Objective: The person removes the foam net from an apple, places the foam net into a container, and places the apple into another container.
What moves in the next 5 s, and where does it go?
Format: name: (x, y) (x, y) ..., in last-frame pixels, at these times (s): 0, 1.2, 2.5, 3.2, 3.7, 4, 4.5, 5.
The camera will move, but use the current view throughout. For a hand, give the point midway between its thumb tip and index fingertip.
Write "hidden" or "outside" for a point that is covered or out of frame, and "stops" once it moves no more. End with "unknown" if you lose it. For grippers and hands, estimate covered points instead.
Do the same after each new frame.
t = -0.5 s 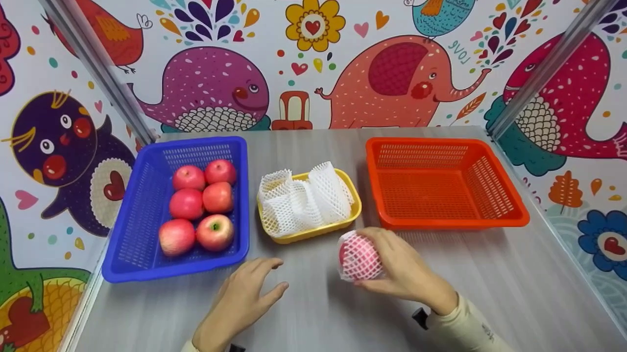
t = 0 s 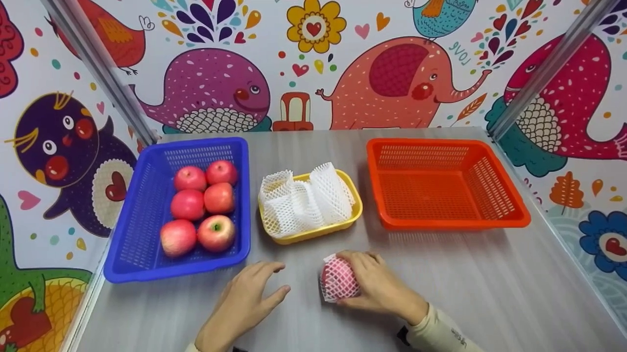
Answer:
red apple: (340, 280) (330, 285) (298, 279) (292, 288) (290, 289) (290, 288) (294, 287) (295, 284)
white foam net sleeve: (339, 279) (330, 284) (343, 262) (314, 181) (308, 193) (316, 190) stops
left hand: (286, 282) (319, 290) (307, 285) (299, 293) (298, 295) (298, 294) (302, 292) (301, 288)
right hand: (338, 283) (331, 289) (362, 262) (330, 179) (313, 211) (324, 209) (353, 232) (367, 256)

